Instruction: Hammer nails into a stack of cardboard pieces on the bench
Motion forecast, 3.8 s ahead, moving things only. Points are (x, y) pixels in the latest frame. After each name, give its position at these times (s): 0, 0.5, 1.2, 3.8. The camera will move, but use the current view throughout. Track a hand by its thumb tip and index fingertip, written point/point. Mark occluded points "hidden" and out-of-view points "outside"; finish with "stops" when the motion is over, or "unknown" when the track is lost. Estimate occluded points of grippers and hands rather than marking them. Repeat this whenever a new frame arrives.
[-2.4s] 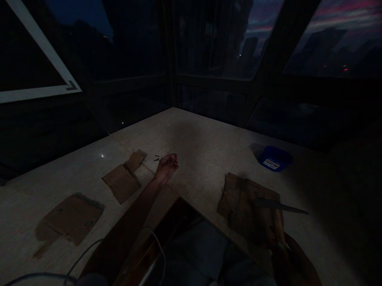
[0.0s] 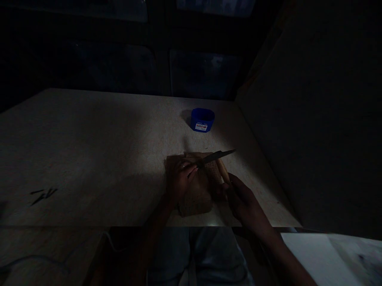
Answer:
wooden-handled hammer: (224, 173) (215, 173) (216, 173) (215, 177)
right hand: (224, 183)/(218, 179) (217, 184)/(210, 175) (217, 184)/(209, 174) (211, 182)/(207, 178)

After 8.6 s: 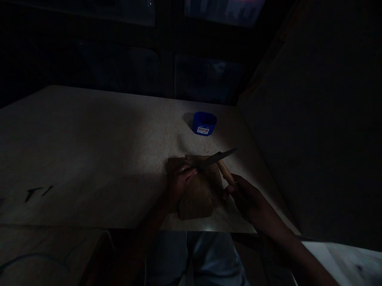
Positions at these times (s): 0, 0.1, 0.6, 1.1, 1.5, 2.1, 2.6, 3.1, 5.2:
wooden-handled hammer: (227, 173) (226, 173) (220, 173) (216, 175) (215, 178) (221, 173) (221, 180) (217, 184) (232, 188)
left hand: (195, 172)/(198, 171) (195, 172)/(198, 171) (196, 173)/(198, 172) (195, 173)/(198, 173) (195, 173)/(197, 174) (196, 175)/(197, 171) (200, 174)/(200, 170) (198, 173)/(199, 172) (124, 175)/(123, 166)
right hand: (228, 186)/(223, 192) (227, 185)/(221, 190) (221, 187)/(214, 177) (216, 186)/(210, 177) (215, 188)/(209, 179) (221, 184)/(215, 174) (220, 191)/(214, 181) (215, 192)/(208, 186) (230, 194)/(223, 190)

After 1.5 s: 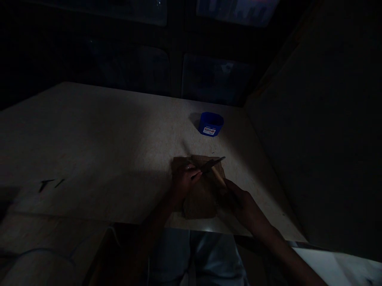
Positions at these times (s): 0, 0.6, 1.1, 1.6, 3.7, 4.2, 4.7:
wooden-handled hammer: (220, 180) (227, 174) (227, 181) (223, 185) (237, 190) (238, 188) (238, 187)
left hand: (200, 173)/(202, 174) (201, 175)/(202, 171) (204, 174)/(205, 171) (203, 173)/(203, 172) (131, 172)/(130, 163) (37, 199)/(41, 193) (58, 187)/(62, 187)
right hand: (220, 190)/(215, 179) (228, 186)/(220, 176) (226, 192)/(219, 182) (220, 193)/(213, 187) (236, 196)/(228, 192) (234, 197)/(229, 196) (234, 196)/(229, 197)

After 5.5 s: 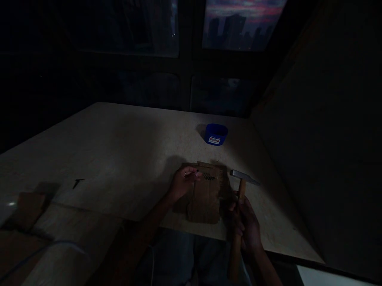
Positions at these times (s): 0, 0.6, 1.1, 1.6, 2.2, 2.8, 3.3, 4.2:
wooden-handled hammer: (241, 195) (233, 194) (229, 193) (231, 186) (224, 178) (227, 180) (231, 184) (229, 184)
small dark nail: (198, 172) (206, 176) (205, 177) (205, 177) (205, 176) (205, 177) (206, 177) (209, 179)
left hand: (201, 172)/(198, 172) (204, 177)/(206, 178) (203, 176)/(206, 178) (204, 179)/(207, 179) (204, 179)/(207, 180) (204, 179)/(207, 180) (208, 187)/(208, 174) (210, 181)/(210, 181)
right hand: (239, 200)/(235, 196) (230, 199)/(225, 196) (226, 198)/(220, 194) (230, 196)/(225, 189) (224, 190)/(219, 183) (228, 190)/(222, 182) (230, 194)/(226, 188) (230, 194)/(224, 186)

